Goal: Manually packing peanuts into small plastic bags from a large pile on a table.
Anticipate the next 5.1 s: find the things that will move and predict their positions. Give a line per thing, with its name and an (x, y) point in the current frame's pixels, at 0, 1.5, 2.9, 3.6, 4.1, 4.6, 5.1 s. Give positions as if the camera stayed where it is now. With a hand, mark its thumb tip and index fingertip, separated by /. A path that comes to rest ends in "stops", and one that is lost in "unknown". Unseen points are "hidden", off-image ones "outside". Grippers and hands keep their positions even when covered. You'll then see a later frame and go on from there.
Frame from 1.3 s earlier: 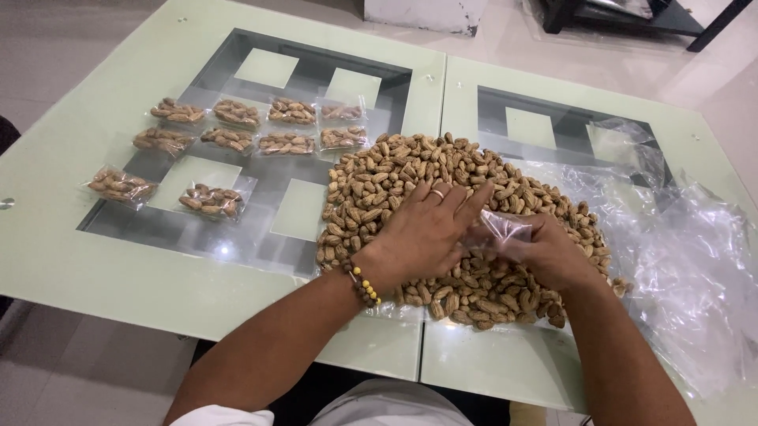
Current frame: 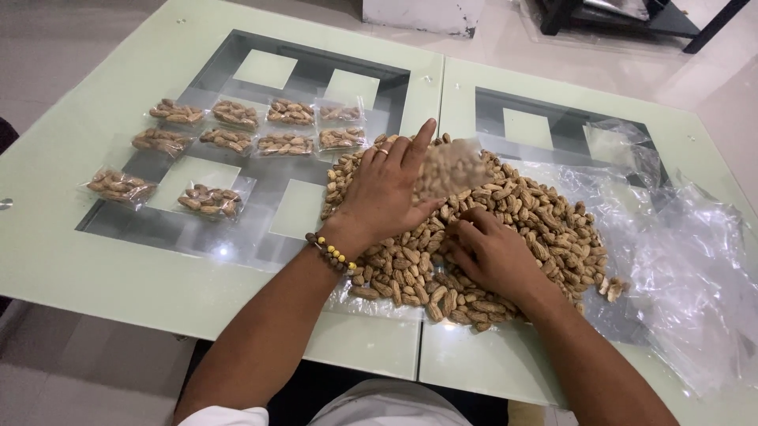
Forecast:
small clear plastic bag: (450, 169) (482, 197) (488, 206) (461, 176) (472, 181) (447, 169) (437, 158)
handful of peanuts: (457, 240) (562, 151) hidden hidden hidden hidden hidden
left hand: (439, 201)/(431, 117) (479, 240)/(455, 142) (484, 251)/(470, 158) (486, 221)/(438, 137) (474, 206)/(441, 145) (437, 168)/(446, 159) (429, 171)/(425, 138)
right hand: (450, 242)/(450, 233) (536, 137)/(531, 134) (558, 131)/(542, 148) (564, 130)/(543, 155) (500, 165)/(491, 171) (500, 159)/(490, 171) (448, 242)/(432, 220)

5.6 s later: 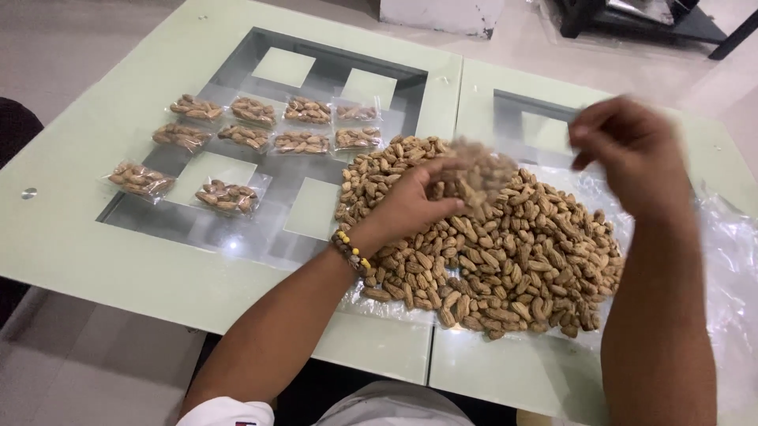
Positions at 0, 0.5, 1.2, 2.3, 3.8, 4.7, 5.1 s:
small clear plastic bag: (480, 176) (512, 199) (482, 178) (463, 174) (452, 172) stops
left hand: (462, 208)/(468, 172) (477, 241)/(498, 198) (471, 205)/(479, 182) (467, 179)/(469, 172) (453, 169)/(454, 170) (445, 159)/(459, 153) (430, 162)/(444, 151)
right hand: (569, 137)/(573, 137) (548, 155)/(549, 151) (607, 111)/(607, 103) (474, 179)/(473, 178) (465, 175)/(464, 165) (468, 174)/(469, 158) (479, 174)/(472, 162)

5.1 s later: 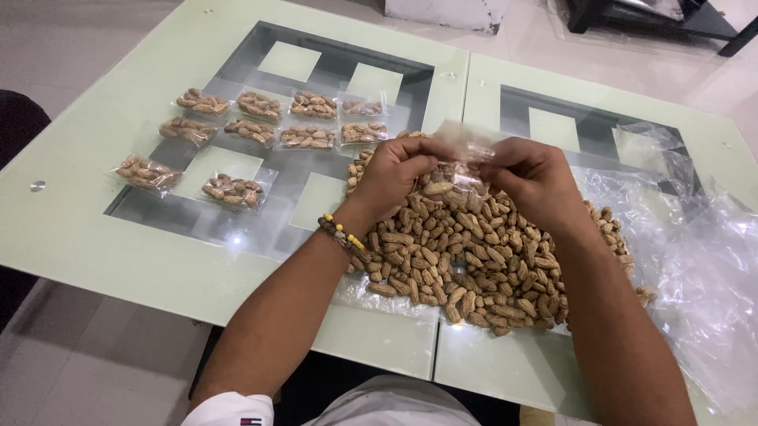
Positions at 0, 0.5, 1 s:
left hand: (436, 160)/(451, 150) (424, 148)/(435, 145) (444, 158)/(447, 154)
right hand: (485, 173)/(479, 161) (463, 195)/(463, 165) (480, 164)/(471, 172)

